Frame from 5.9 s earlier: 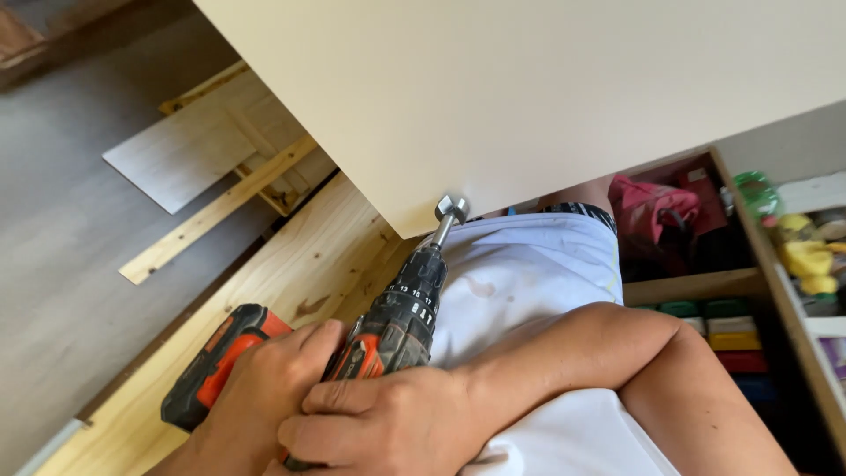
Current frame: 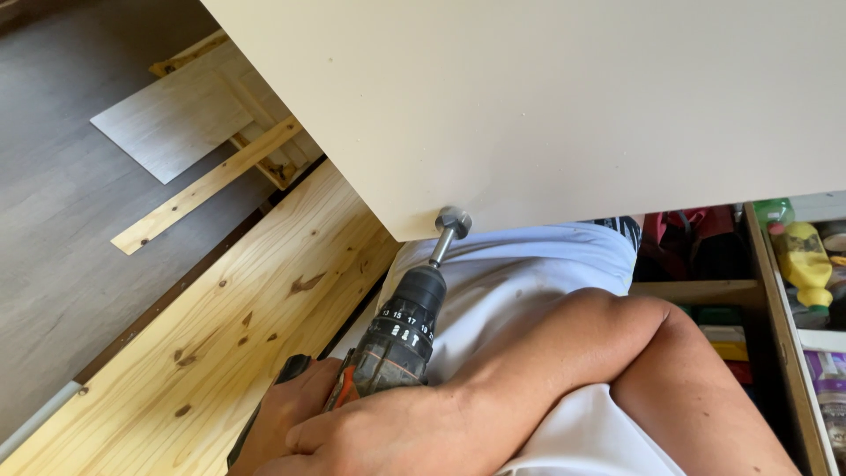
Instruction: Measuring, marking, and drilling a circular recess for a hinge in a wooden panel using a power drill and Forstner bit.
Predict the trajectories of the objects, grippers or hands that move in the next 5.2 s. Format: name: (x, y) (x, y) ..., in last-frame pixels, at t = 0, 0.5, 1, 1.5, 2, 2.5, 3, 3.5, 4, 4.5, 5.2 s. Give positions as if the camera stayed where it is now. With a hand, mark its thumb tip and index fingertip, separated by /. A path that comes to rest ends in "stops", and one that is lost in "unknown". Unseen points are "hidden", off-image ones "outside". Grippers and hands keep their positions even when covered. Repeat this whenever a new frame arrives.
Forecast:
orange and black cordless drill with Forstner bit: (375, 370) (369, 372) (359, 377) (333, 405) (322, 404) (321, 405) (306, 474) outside outside (311, 384) (320, 335)
right hand: outside outside outside (388, 368)/(340, 312) (367, 356)/(331, 313) (376, 350)/(326, 320) (340, 429)/(299, 402) outside/(309, 475) outside outside outside

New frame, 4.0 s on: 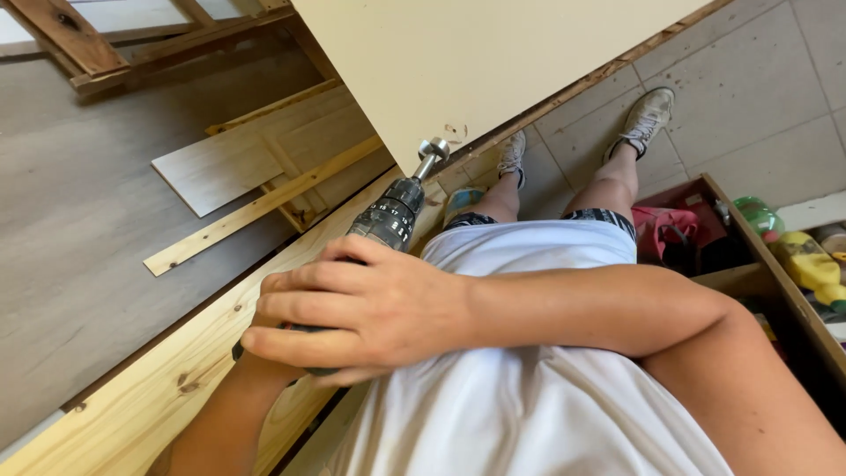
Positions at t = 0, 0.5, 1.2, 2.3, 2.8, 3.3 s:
orange and black cordless drill with Forstner bit: (341, 275) (358, 239) (363, 223) (381, 162) (375, 199) (373, 208)
left hand: (365, 283)/(358, 298) (318, 207)/(320, 222) (293, 166)/(304, 182) (311, 150)/(334, 197) unknown
right hand: (310, 393)/(254, 339) (312, 320)/(292, 272) (301, 276)/(301, 231) (310, 213)/(318, 234) (308, 234)/(300, 251) (304, 247)/(302, 260)

